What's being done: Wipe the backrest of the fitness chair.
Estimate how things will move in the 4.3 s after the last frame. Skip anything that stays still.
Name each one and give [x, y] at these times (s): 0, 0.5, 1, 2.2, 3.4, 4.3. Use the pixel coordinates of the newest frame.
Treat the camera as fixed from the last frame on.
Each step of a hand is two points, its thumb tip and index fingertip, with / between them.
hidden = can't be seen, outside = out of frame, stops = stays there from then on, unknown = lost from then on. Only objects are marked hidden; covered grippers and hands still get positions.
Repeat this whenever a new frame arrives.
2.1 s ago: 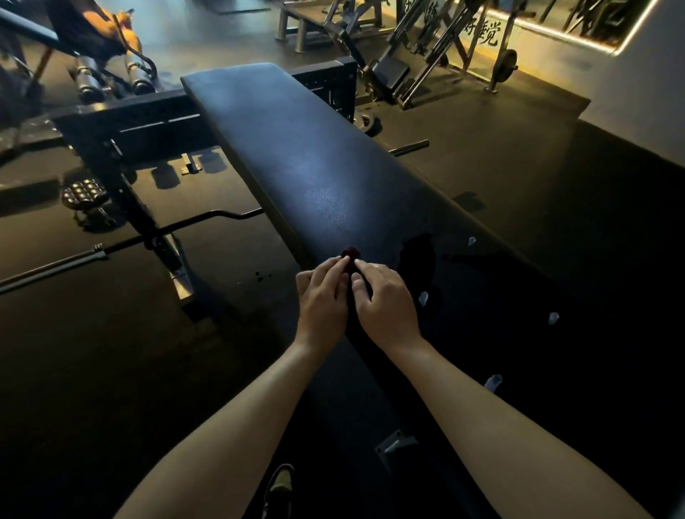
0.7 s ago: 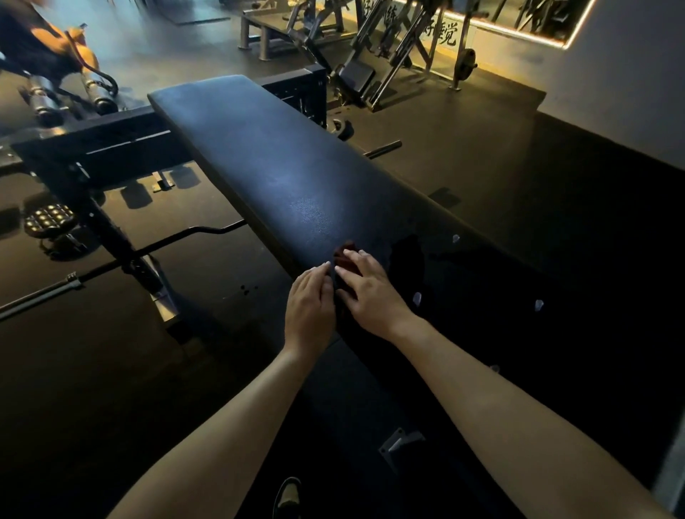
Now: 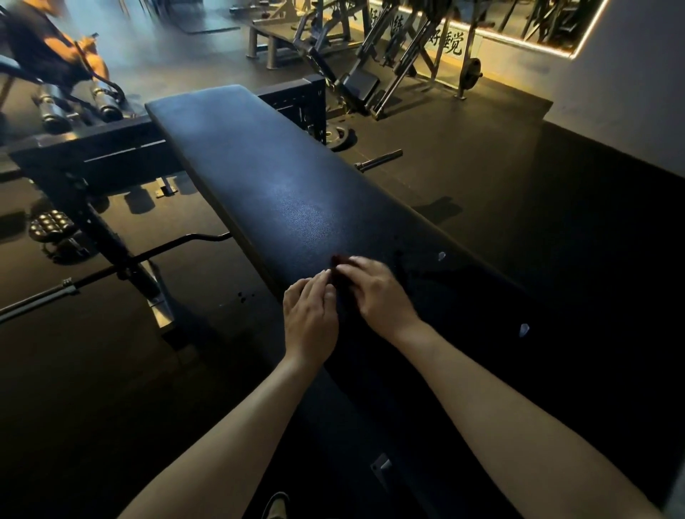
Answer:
dark red cloth: [339, 268] [364, 268] [410, 235] [413, 246] [447, 216] [424, 256]
left hand: [327, 286]/[326, 272] [347, 289]/[340, 272] [375, 262]/[371, 245] [401, 255]/[398, 244] [411, 241]/[406, 227] [385, 280]/[381, 267]
right hand: [356, 287]/[345, 268] [378, 278]/[370, 259] [420, 247]/[416, 231] [412, 264]/[404, 254] [433, 229]/[432, 215] [427, 281]/[419, 264]

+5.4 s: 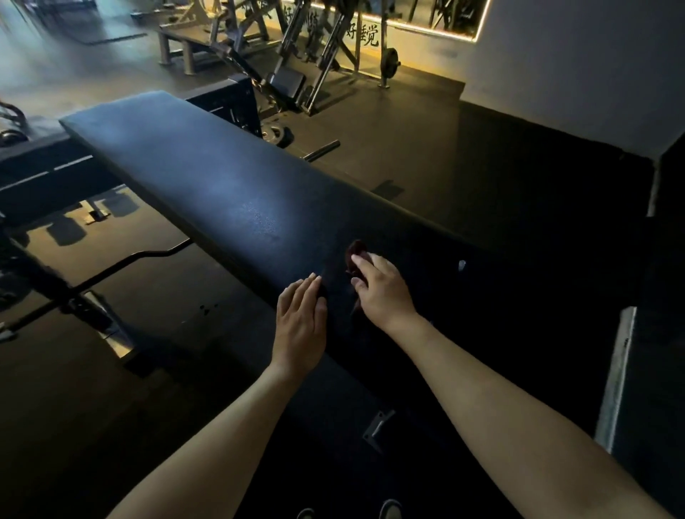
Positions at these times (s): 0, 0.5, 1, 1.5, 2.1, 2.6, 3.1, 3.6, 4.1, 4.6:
dark red cloth: [355, 258] [364, 256] [348, 246] [297, 266] [319, 279] [329, 288] [324, 287] [315, 273] [344, 304] [368, 321]
left hand: [319, 297]/[317, 279] [307, 298]/[310, 281] [299, 292]/[297, 275] [292, 286]/[292, 268] [310, 302]/[313, 283] [326, 316]/[329, 294] [321, 306]/[325, 287] [309, 293]/[309, 275] [330, 311]/[330, 295] [374, 336]/[364, 307]
right hand: [358, 277]/[357, 256] [358, 279]/[360, 260] [340, 266]/[344, 247] [303, 290]/[286, 269] [333, 293]/[330, 275] [339, 289]/[338, 277] [339, 292]/[340, 278] [339, 297]/[341, 282] [367, 305]/[360, 297] [377, 327]/[361, 307]

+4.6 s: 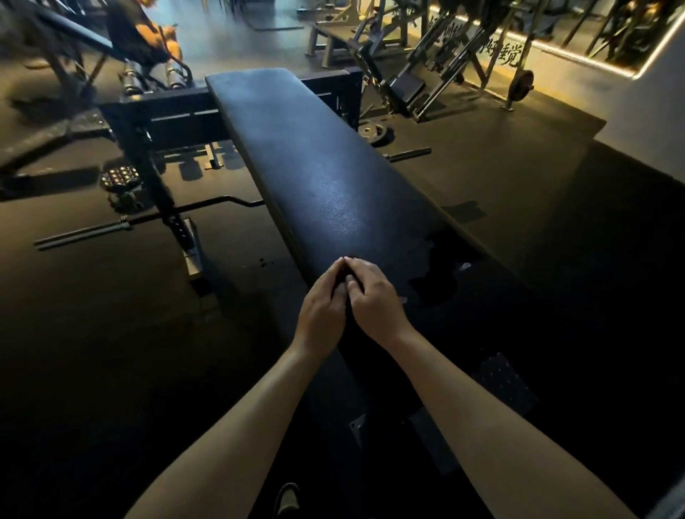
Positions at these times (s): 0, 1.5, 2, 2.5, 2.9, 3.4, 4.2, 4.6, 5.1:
dark red cloth: [345, 272] [425, 227] [418, 220] [420, 219] [425, 230] [417, 236] [407, 239] [419, 227] [401, 213]
left hand: [343, 284]/[347, 260] [400, 240]/[396, 226] [411, 227]/[407, 217] [418, 226]/[411, 217] [414, 242]/[415, 234] [410, 244]/[408, 236] [376, 257]/[376, 246] [361, 253]/[363, 240] [363, 238]/[365, 228]
right hand: [349, 279]/[345, 261] [437, 228]/[432, 222] [429, 235]/[421, 218] [431, 235]/[422, 222] [430, 248]/[424, 232] [423, 255]/[415, 242] [409, 255]/[416, 238] [408, 242]/[418, 225] [395, 226]/[404, 211]

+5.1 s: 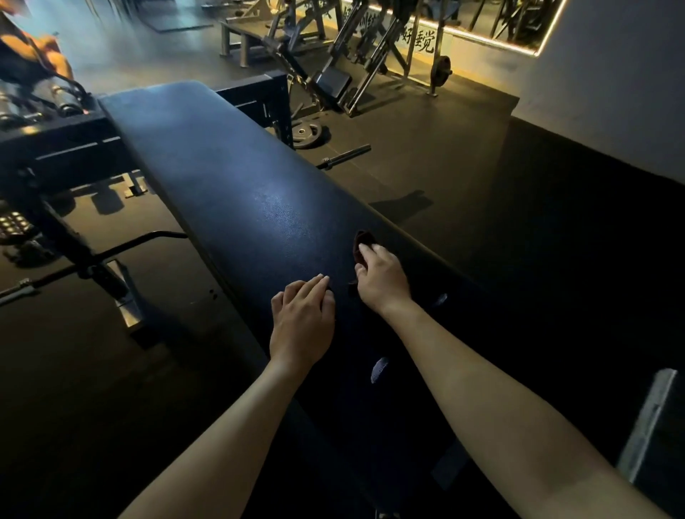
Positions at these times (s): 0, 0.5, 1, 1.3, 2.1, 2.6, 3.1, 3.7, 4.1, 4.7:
dark red cloth: [363, 247] [339, 269] [316, 285] [263, 315] [309, 332] [342, 357] [374, 385] [382, 394] [375, 365] [365, 352]
left hand: [326, 291]/[325, 274] [306, 300]/[309, 285] [271, 353]/[270, 324] [253, 346]/[263, 323] [305, 357]/[306, 329] [333, 373]/[334, 347] [381, 419]/[372, 386] [385, 409]/[376, 375] [335, 387]/[331, 358] [334, 385]/[331, 355]
right hand: [359, 264]/[365, 243] [343, 289]/[347, 262] [317, 304]/[327, 277] [264, 346]/[266, 318] [336, 374]/[338, 348] [368, 379]/[368, 357] [390, 380]/[383, 362] [396, 403]/[382, 371] [380, 357]/[384, 332] [362, 371]/[362, 343]

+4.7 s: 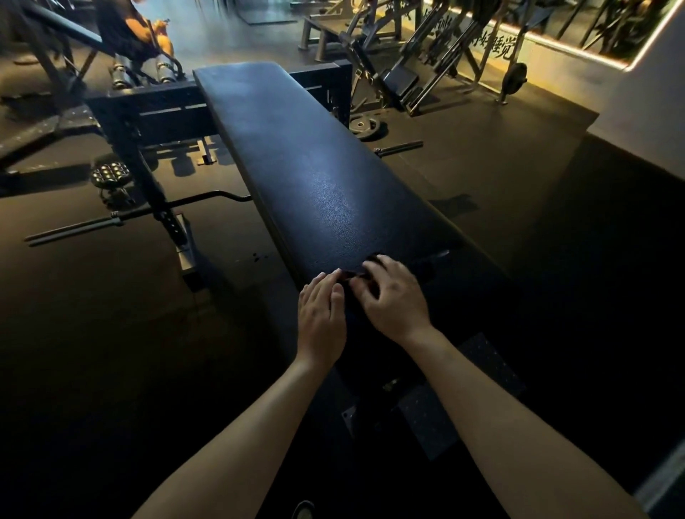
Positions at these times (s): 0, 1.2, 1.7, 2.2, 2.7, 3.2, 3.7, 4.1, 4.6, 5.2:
dark red cloth: [364, 272] [357, 283] [347, 271] [368, 283] [405, 266] [434, 259] [440, 254] [441, 255] [460, 248] [417, 263]
left hand: [334, 287]/[337, 272] [339, 279]/[344, 267] [336, 275]/[337, 262] [350, 294]/[346, 273] [386, 278]/[379, 260] [425, 264]/[412, 253] [421, 264]/[413, 250] [433, 259]/[427, 244] [440, 258]/[436, 244] [400, 274]/[398, 260]
right hand: [358, 282]/[365, 269] [356, 300]/[350, 287] [349, 280]/[341, 265] [383, 294]/[376, 278] [416, 279]/[411, 265] [443, 272]/[431, 263] [441, 276]/[430, 266] [445, 267]/[438, 256] [454, 267]/[449, 259] [405, 284]/[402, 273]

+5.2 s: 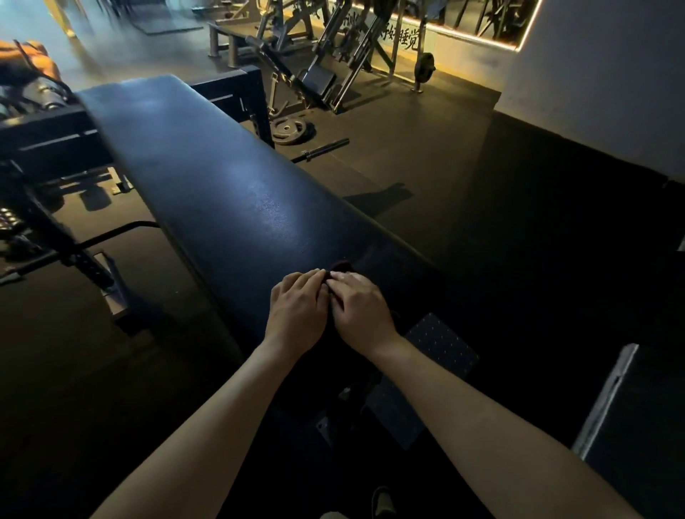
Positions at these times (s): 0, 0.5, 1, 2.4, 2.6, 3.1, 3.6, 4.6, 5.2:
dark red cloth: [340, 270] [315, 273] [311, 270] [276, 320] [274, 306] [296, 314] [293, 331] [354, 283] [330, 310]
left hand: [323, 286]/[323, 270] [305, 284]/[304, 266] [295, 282]/[298, 267] [254, 349]/[262, 320] [252, 333]/[258, 309] [271, 345]/[276, 322] [275, 348]/[279, 328] [340, 311]/[331, 291] [316, 323]/[310, 307]
right hand: [332, 295]/[329, 282] [324, 284]/[321, 271] [310, 294]/[307, 276] [274, 347]/[273, 325] [283, 310]/[284, 291] [312, 329]/[309, 311] [309, 331]/[302, 313] [367, 299]/[357, 286] [336, 328]/[323, 318]

